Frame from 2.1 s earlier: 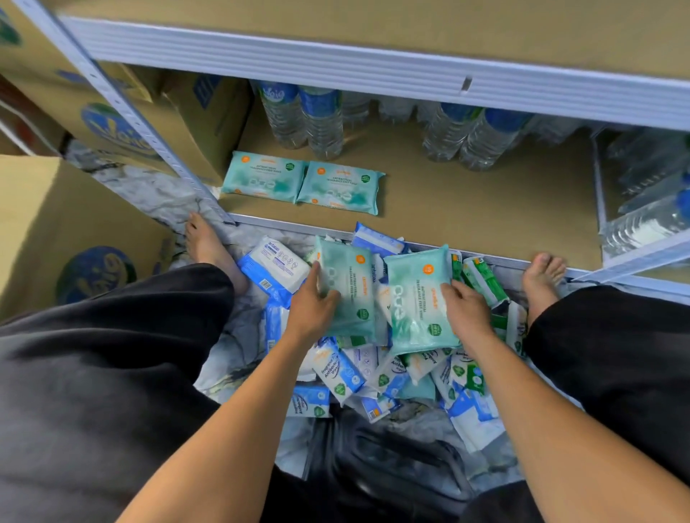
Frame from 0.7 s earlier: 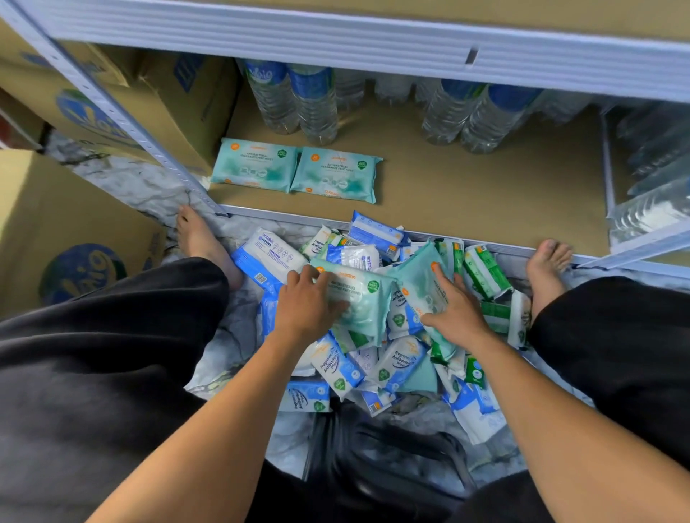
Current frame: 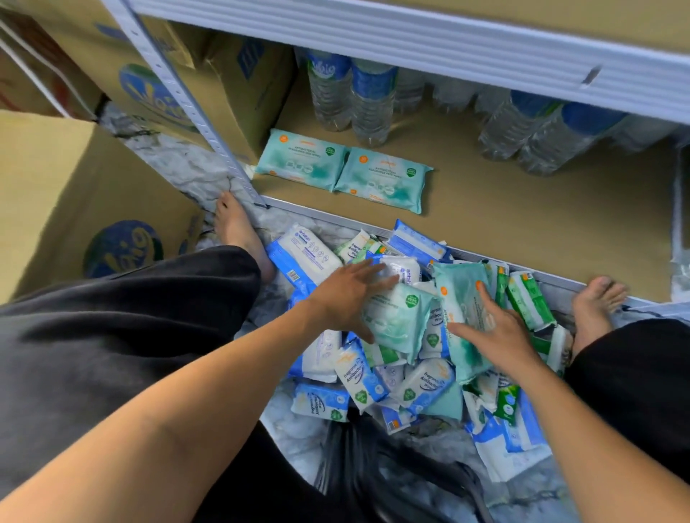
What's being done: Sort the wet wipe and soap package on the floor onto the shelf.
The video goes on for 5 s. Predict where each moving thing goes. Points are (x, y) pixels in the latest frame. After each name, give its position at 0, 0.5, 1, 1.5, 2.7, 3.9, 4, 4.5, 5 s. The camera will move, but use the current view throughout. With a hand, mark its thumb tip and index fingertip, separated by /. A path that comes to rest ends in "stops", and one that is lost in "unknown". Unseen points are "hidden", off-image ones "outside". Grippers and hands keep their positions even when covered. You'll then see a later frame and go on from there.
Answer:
large teal wet wipe pack: (390, 315) (368, 274) (307, 152) stops
large teal wet wipe pack: (466, 315) (448, 255) (389, 172) (381, 171) (391, 171) stops
small green and white wipe pack: hidden hidden hidden hidden (467, 305) (470, 334) (477, 336) (483, 339) (485, 333)
small green and white wipe pack: (382, 354) (382, 354) (382, 354) (382, 354) (372, 327) (359, 317) (355, 319) (327, 329) (327, 329)
left hand: (373, 341)/(396, 273) (351, 302)/(367, 237) (298, 179)/(304, 126) (293, 167)/(310, 143) (391, 346)/(363, 317) (418, 353)/(427, 314) (411, 353)/(425, 314) (408, 357)/(403, 325) (450, 348)/(435, 310)
right hand: (446, 325)/(480, 279) (437, 274)/(457, 219) (393, 195)/(392, 147) (383, 189)/(374, 150) (451, 364)/(450, 325) (486, 401)/(473, 344) (490, 402)/(479, 346) (495, 379)/(504, 356) (464, 345)/(488, 324)

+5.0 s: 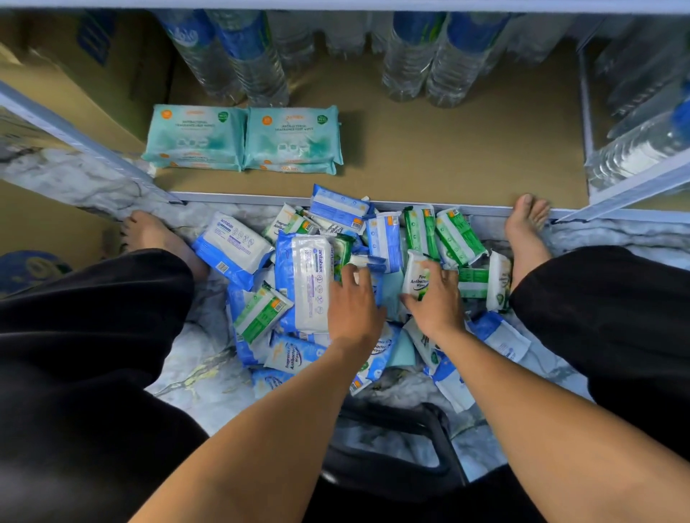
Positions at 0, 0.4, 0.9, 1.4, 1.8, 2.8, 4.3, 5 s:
large teal wet wipe pack: (395, 318) (395, 318) (390, 304) (384, 308) (376, 314) (391, 253) (281, 127) (280, 127)
small green and white wipe pack: (418, 278) (446, 259) stops
small blue and white wipe pack: (364, 275) (318, 245) (301, 269) stops
small blue and white wipe pack: hidden (360, 286) (364, 273) (359, 251) (309, 252) (310, 255) (302, 250) (302, 250)
left hand: (384, 302)/(364, 268) (329, 273)/(326, 240) (380, 291)/(364, 259) (365, 275)/(366, 236) (314, 278)/(315, 243) (321, 272)/(315, 240) (306, 251)/(285, 235) (306, 251)/(286, 235)
right hand: (401, 294)/(421, 269) (436, 280)/(449, 248) (384, 296)/(402, 276) (387, 296)/(403, 274) (387, 292)/(396, 277) (410, 245)/(422, 219) (304, 150)/(304, 121) (304, 145)/(297, 119)

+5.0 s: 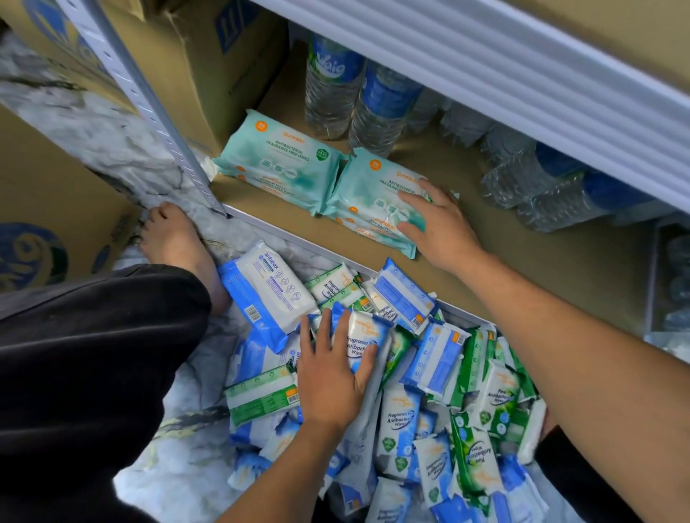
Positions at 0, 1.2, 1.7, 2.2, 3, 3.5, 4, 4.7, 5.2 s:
small green and white wipe pack: (397, 354) (397, 354) (397, 354) (389, 352) (381, 325) (280, 221) (271, 212) (244, 192) (243, 192)
small green and white wipe pack: (496, 399) (487, 410) (474, 416) (467, 430) (466, 356) (343, 245) (336, 239) (324, 233) (321, 241)
small blue and white wipe pack: (384, 394) (384, 394) (344, 391) (304, 400) (290, 420) stops
left hand: (369, 345)/(345, 310) (401, 415)/(402, 399) (386, 394)/(382, 354) (402, 376)/(363, 346) (374, 349)/(375, 298) (260, 239)/(276, 212) (274, 250)/(272, 214) (264, 232)/(246, 188) (256, 238)/(247, 190)
right hand: (403, 224)/(404, 194) (494, 417)/(505, 397) (479, 415)/(503, 409) (471, 447)/(495, 402) (459, 385)/(481, 350) (337, 257)/(361, 234) (326, 280)/(333, 245) (311, 269)/(316, 229) (317, 284)/(315, 248)

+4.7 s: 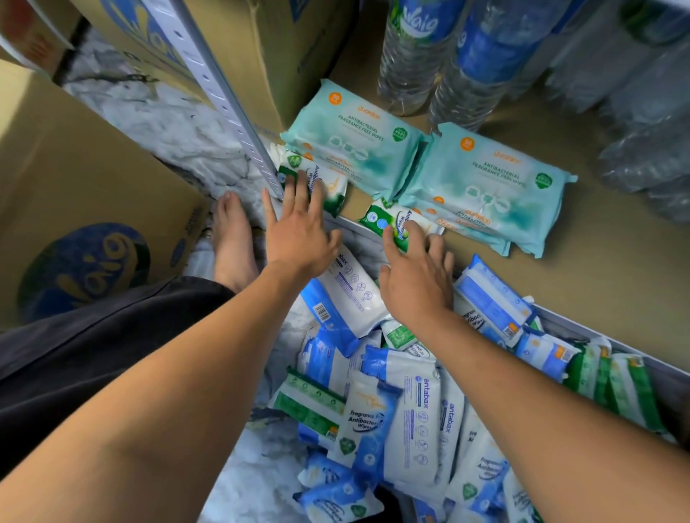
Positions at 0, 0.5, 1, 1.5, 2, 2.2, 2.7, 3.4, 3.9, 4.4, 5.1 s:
small green and white wipe pack: (400, 225) (397, 235) (373, 209) (376, 214) stops
small green and white wipe pack: (401, 333) (401, 333) (401, 333) (401, 333) (401, 333) (401, 333) (431, 307) (453, 364) (406, 402) (364, 394) (361, 381)
small green and white wipe pack: (569, 503) (569, 503) (569, 503) (569, 503) (569, 503) (568, 470) (576, 473) (517, 433) (460, 434) (459, 426) (479, 376)
left hand: (334, 225)/(315, 177) (325, 231)/(315, 179) (321, 235)/(314, 179) (403, 286)/(393, 231) (464, 392)/(454, 335) (441, 353)/(424, 307) (438, 335)/(418, 302) (446, 393)/(431, 351) (396, 429)/(396, 380) (350, 384)/(342, 364) (367, 394)/(340, 354)
right hand: (385, 267)/(392, 222) (392, 284)/(390, 243) (366, 264)/(363, 209) (519, 349)/(517, 301) (581, 493)/(590, 442) (547, 488)/(573, 452) (552, 495)/(601, 461) (493, 450)/(544, 405) (442, 455)/(471, 398) (439, 449)/(470, 394) (478, 406)/(495, 349)

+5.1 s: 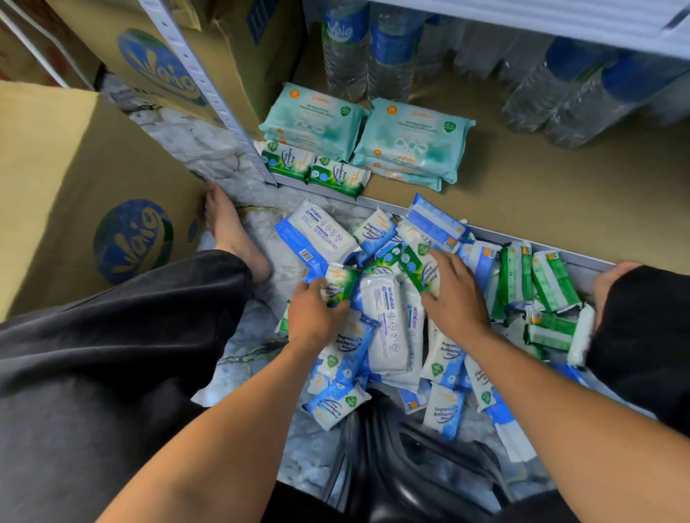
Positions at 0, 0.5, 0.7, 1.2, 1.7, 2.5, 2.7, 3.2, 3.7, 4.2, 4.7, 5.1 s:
small green and white wipe pack: (337, 285) (354, 209) (366, 199) (394, 192) (390, 194) (384, 188) (390, 189) stops
small green and white wipe pack: (423, 270) (445, 202) (442, 203) (442, 199) (447, 206) (424, 200) (397, 186) (298, 158) (290, 158) stops
small green and white wipe pack: (285, 321) (285, 321) (285, 321) (285, 321) (285, 321) (285, 321) (285, 321) (285, 321) (285, 321) (322, 328) (319, 330) (314, 311)
left hand: (345, 299)/(324, 278) (346, 229)/(342, 197) (357, 218)/(356, 187) (379, 206)/(389, 186) (390, 217)/(396, 190) (366, 200)/(374, 171) (331, 199)/(331, 171) (292, 211)/(282, 189) (331, 243)/(306, 220) (315, 307)/(310, 300) (308, 342)/(314, 309) (319, 321)/(308, 294)
right hand: (426, 293)/(431, 249) (464, 228)/(454, 187) (462, 228)/(447, 187) (470, 225)/(450, 196) (457, 236)/(458, 208) (433, 223)/(438, 204) (404, 207)/(409, 191) (310, 173)/(311, 158) (302, 181)/(294, 154) (408, 269)/(394, 250) (408, 261)/(374, 245) (420, 273)/(405, 245)

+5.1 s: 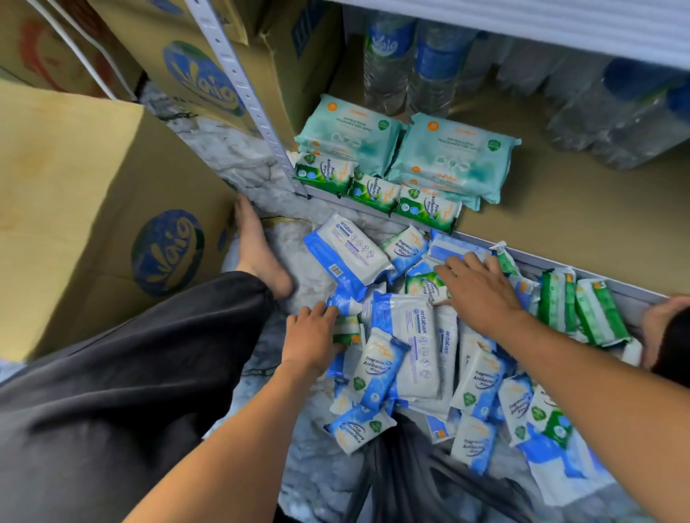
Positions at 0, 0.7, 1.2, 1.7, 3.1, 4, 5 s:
small green and white wipe pack: (343, 330) (418, 342) (419, 347) (392, 321) (390, 319) (385, 190) (382, 187)
small green and white wipe pack: (428, 286) (461, 345) (460, 348) (453, 348) (432, 333) (434, 208) (440, 201)
left hand: (347, 340)/(337, 311) (433, 357)/(396, 338) (427, 375)/(402, 337) (379, 331)/(377, 319) (400, 341)/(381, 310) (362, 212)/(384, 197) (416, 245)/(413, 209)
right hand: (455, 297)/(440, 266) (453, 363)/(484, 349) (472, 365)/(463, 337) (448, 356)/(473, 314) (431, 353)/(437, 306) (445, 242)/(438, 221) (507, 280)/(503, 245)

